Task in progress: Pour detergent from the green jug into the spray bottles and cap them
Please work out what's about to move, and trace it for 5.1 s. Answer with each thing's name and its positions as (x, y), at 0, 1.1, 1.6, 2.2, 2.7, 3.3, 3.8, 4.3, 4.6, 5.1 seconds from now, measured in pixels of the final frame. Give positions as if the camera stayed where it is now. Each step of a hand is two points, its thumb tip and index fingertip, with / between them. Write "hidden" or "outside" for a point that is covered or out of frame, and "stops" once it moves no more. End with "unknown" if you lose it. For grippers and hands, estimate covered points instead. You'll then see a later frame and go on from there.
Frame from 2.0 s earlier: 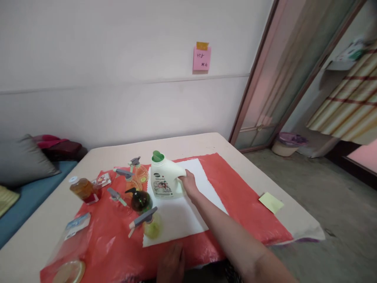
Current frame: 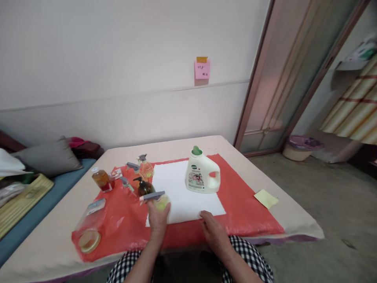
translucent yellow bottle: hidden (174, 188) (176, 195) (174, 197) (170, 194) (167, 195) (166, 192) (167, 193) (167, 196) (172, 199)
grey and pink spray head: hidden (168, 178) (159, 180) (156, 182) (149, 180) (146, 178) (144, 178) (145, 180) (147, 180) (164, 186)
right hand: (204, 221)/(198, 214) (183, 183)/(180, 182) (181, 185)/(172, 190) (178, 188)/(170, 193) (176, 192)/(177, 186) (175, 187)/(165, 195) (172, 200)/(173, 187) (172, 202)/(171, 187) (168, 208)/(170, 191) (166, 208)/(170, 189)

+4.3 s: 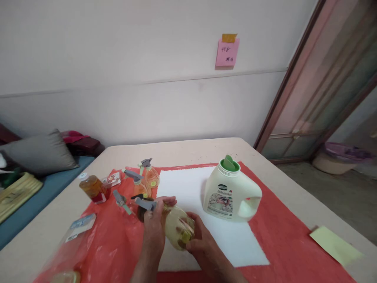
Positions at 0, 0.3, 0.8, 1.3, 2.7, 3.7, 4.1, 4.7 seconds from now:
translucent yellow bottle: (178, 227) (178, 230) (186, 237) (186, 232) (188, 207) stops
grey and pink spray head: (146, 204) (148, 206) (174, 218) (148, 215) (171, 201) stops
left hand: (163, 200)/(170, 200) (170, 203)/(172, 200) (192, 219)/(191, 213) (169, 210)/(170, 205) (178, 209)/(175, 204) (186, 218)/(180, 197) (186, 215)/(175, 196) (167, 203)/(174, 227)
right hand: (188, 248)/(185, 215) (181, 256)/(182, 218) (177, 252)/(182, 215) (188, 249)/(188, 215) (188, 219)/(193, 194) (190, 227)/(191, 199) (191, 226)/(191, 199) (205, 201)/(210, 233)

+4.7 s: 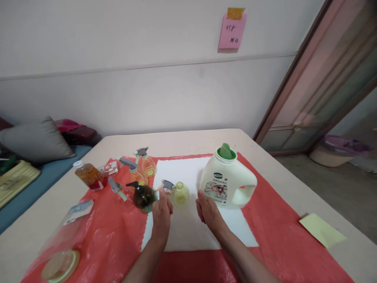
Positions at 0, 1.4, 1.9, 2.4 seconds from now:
pale green detergent jug: (226, 180) (226, 180) (233, 181) (240, 182)
left hand: (162, 190)/(168, 212) (163, 187)/(173, 207) (159, 183)/(166, 193) (189, 199)/(179, 183)
right hand: (199, 189)/(203, 218) (255, 184)/(239, 183) unknown

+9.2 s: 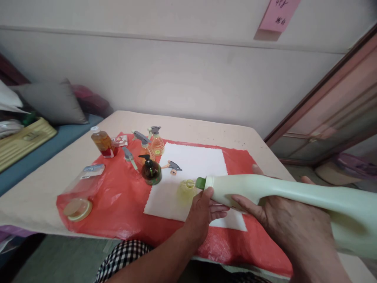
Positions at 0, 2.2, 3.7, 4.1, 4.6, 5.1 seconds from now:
pale green detergent jug: (287, 205) (226, 147) stops
translucent yellow bottle: (186, 190) (190, 191) (193, 191) (194, 187) (195, 189) (198, 190)
grey and pink spray head: (174, 167) (174, 167) (255, 152) (207, 170) stops
left hand: (211, 186)/(220, 194) (192, 203)/(185, 181) (191, 203)/(189, 179) (196, 197)/(192, 175) (195, 200)/(193, 178) (198, 202)/(197, 181)

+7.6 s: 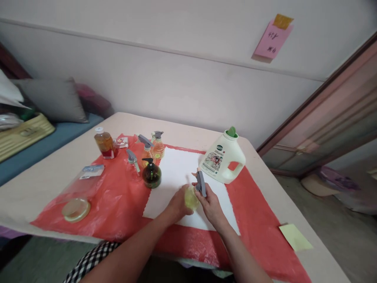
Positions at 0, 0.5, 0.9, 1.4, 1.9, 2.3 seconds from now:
translucent yellow bottle: (191, 198) (208, 195) (210, 194) (203, 192) (216, 194) (216, 195)
grey and pink spray head: (200, 184) (236, 171) (243, 172) (233, 171) (248, 174) (246, 172)
left hand: (193, 210)/(194, 188) (217, 210)/(196, 180) (221, 205)/(199, 184) (210, 199)/(194, 184) (200, 193)/(200, 181) (221, 215)/(204, 185)
right hand: (195, 191)/(195, 183) (232, 180)/(224, 177) (243, 181)/(234, 176) (229, 180)/(224, 175) (246, 179)/(238, 176) (244, 178)/(238, 175)

